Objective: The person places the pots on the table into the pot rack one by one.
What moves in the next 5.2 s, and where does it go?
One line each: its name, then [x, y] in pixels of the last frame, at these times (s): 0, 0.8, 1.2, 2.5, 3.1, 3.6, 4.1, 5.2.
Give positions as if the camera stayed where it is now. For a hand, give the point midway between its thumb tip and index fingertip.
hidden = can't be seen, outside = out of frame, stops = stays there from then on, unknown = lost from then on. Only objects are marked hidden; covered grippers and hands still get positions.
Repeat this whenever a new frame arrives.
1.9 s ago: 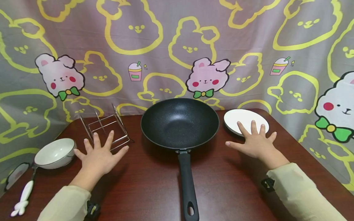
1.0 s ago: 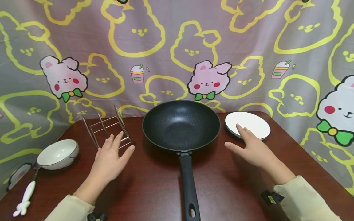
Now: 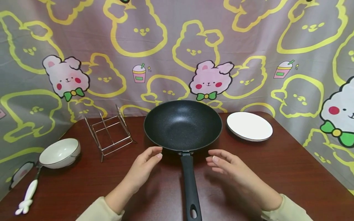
black wok with long handle: [183, 130] [183, 130] [183, 130] [183, 130] [181, 128] [180, 121] [177, 112] [167, 101]
left hand: [162, 152] [178, 160] [185, 159] [191, 160] [190, 159] [189, 155] [187, 149] [177, 144]
right hand: [211, 156] [193, 174] [188, 180] [184, 179] [184, 181] [183, 178] [182, 174] [175, 174]

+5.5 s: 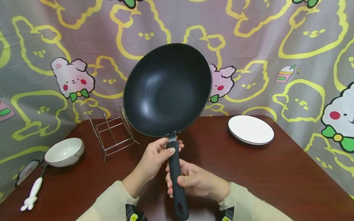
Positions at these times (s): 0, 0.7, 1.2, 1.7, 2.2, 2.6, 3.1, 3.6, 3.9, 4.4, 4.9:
black wok with long handle: [168, 98] [158, 91] [146, 84] [128, 81] [98, 78] [77, 83] [72, 91] [77, 98] [79, 102] [82, 107] [84, 108]
left hand: [177, 144] [172, 146] [164, 144] [152, 143] [139, 141] [129, 141] [123, 143] [122, 146] [122, 147] stops
right hand: [172, 174] [161, 171] [155, 173] [145, 174] [135, 174] [128, 175] [124, 176] [123, 178] [123, 180] stops

